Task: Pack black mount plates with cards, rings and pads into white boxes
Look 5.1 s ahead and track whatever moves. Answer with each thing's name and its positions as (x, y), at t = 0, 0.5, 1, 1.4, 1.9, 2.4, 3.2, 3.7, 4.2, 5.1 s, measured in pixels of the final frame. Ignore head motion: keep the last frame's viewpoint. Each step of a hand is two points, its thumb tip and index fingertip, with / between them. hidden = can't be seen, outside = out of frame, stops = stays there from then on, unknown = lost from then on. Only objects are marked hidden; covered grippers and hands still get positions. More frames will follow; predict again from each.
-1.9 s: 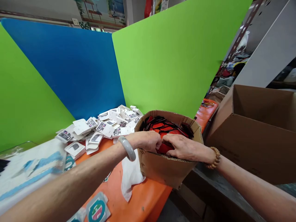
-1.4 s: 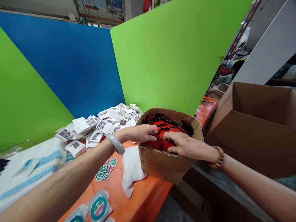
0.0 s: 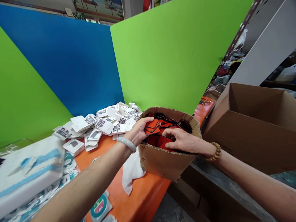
stack of red pads: (152, 127) (151, 128) (158, 125) (156, 130) (132, 167) outside outside outside outside outside
red adhesive pad: hidden hidden hidden hidden hidden hidden hidden outside (97, 217) (102, 210)
left hand: (154, 119)/(155, 118) (154, 119)/(155, 119) (155, 112)/(163, 116) (148, 110)/(162, 114) (124, 142)/(139, 146) outside outside outside outside outside
right hand: (165, 145)/(164, 142) (168, 136)/(168, 133) (162, 117)/(161, 113) (153, 126)/(147, 119) (132, 162)/(124, 146) outside outside outside (92, 216)/(99, 204) outside

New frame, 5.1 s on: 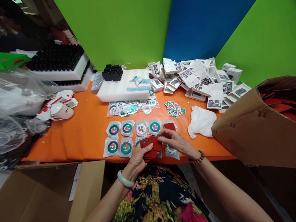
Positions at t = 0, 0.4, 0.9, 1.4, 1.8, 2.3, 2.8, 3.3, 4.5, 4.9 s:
stack of red pads: (151, 148) (145, 152) (142, 150) (137, 150) (132, 152) (128, 150) (122, 158) (115, 155) (106, 163) (109, 172)
red adhesive pad: hidden hidden hidden (145, 137) (141, 130) stops
left hand: (154, 144)/(153, 139) (146, 145)/(148, 143) (144, 144)/(143, 140) (139, 142)/(140, 140) (133, 146)/(132, 143) (129, 143)/(129, 140) (121, 150)/(122, 146) (114, 147)/(113, 144) (104, 155)/(107, 151) (105, 161)/(111, 159)
right hand: (159, 137)/(159, 136) (158, 127)/(158, 125) (157, 125)/(156, 122) (146, 134)/(147, 132) (144, 126)/(144, 125) (132, 141)/(134, 139) (128, 127)/(129, 125) (118, 141)/(121, 140) (107, 147)/(110, 145) (109, 147)/(114, 142)

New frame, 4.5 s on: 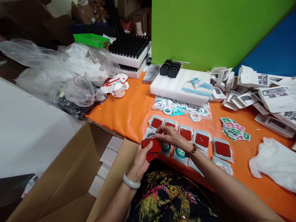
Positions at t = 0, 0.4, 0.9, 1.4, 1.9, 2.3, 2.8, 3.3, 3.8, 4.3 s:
stack of red pads: (152, 149) (151, 157) (150, 161) (161, 160) (157, 165) (164, 162) (168, 164) (180, 162) (185, 162) (204, 162)
red adhesive pad: hidden hidden hidden (166, 151) (164, 144) stops
left hand: (154, 141)/(152, 138) (151, 147)/(153, 146) (152, 151)/(152, 150) (163, 151)/(164, 151) (158, 155)/(158, 153) (168, 153)/(167, 151) (170, 153)/(170, 151) (187, 156)/(183, 152) (191, 156)/(189, 153) (215, 157)/(206, 153)
right hand: (156, 134)/(157, 134) (157, 135)/(161, 133) (157, 135)/(157, 136) (168, 150)/(171, 148) (170, 143)/(172, 144) (170, 152)/(172, 153) (187, 148)/(189, 148) (188, 155)/(188, 156) (208, 158)/(208, 158) (212, 165)/(211, 163)

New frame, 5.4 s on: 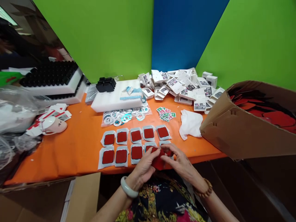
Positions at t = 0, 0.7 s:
left hand: (161, 149)/(160, 149) (127, 146)/(126, 145)
right hand: (162, 154)/(161, 149) (288, 97)/(282, 92)

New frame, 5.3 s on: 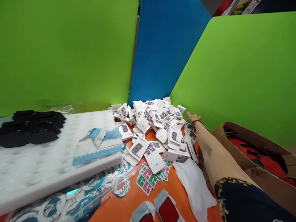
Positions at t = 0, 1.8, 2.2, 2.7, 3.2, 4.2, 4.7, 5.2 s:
red adhesive pad: (147, 218) (147, 218) (147, 218) (147, 218) (164, 212) outside stops
white product box: hidden (173, 147) outside hidden outside hidden hidden hidden
right hand: (182, 111)/(182, 112) (175, 134)/(172, 127) outside/(165, 202) outside outside unknown

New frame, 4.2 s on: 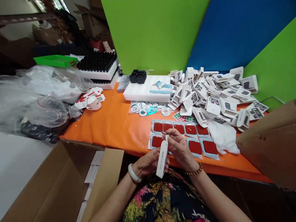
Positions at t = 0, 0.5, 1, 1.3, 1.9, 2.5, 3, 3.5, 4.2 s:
red adhesive pad: (157, 142) (157, 142) (157, 142) (157, 142) (155, 145) (154, 148) (155, 143) (165, 142) (164, 148)
bagged mount plate with ring and card: (156, 142) (156, 142) (156, 142) (156, 142) (154, 145) (153, 147) (154, 142) (164, 142) (163, 146)
white product box: (162, 158) (157, 160) (146, 152) (145, 147) (145, 150) (144, 152) (141, 151) (146, 151) (162, 162)
left hand: (162, 152)/(169, 154) (162, 165)/(162, 156) (151, 151)/(152, 147) (150, 145)/(152, 144) (149, 148)/(151, 147) (147, 150)/(149, 149) (141, 149)/(148, 149) (146, 149)/(153, 150) (167, 170)/(171, 160)
right hand: (168, 137)/(167, 133) (160, 145)/(160, 144) (158, 139)/(157, 135) (156, 143)/(158, 137) (157, 147)/(157, 142) (154, 150)/(152, 142) (154, 141)/(155, 137) (164, 139)/(164, 136) (162, 148)/(161, 142)

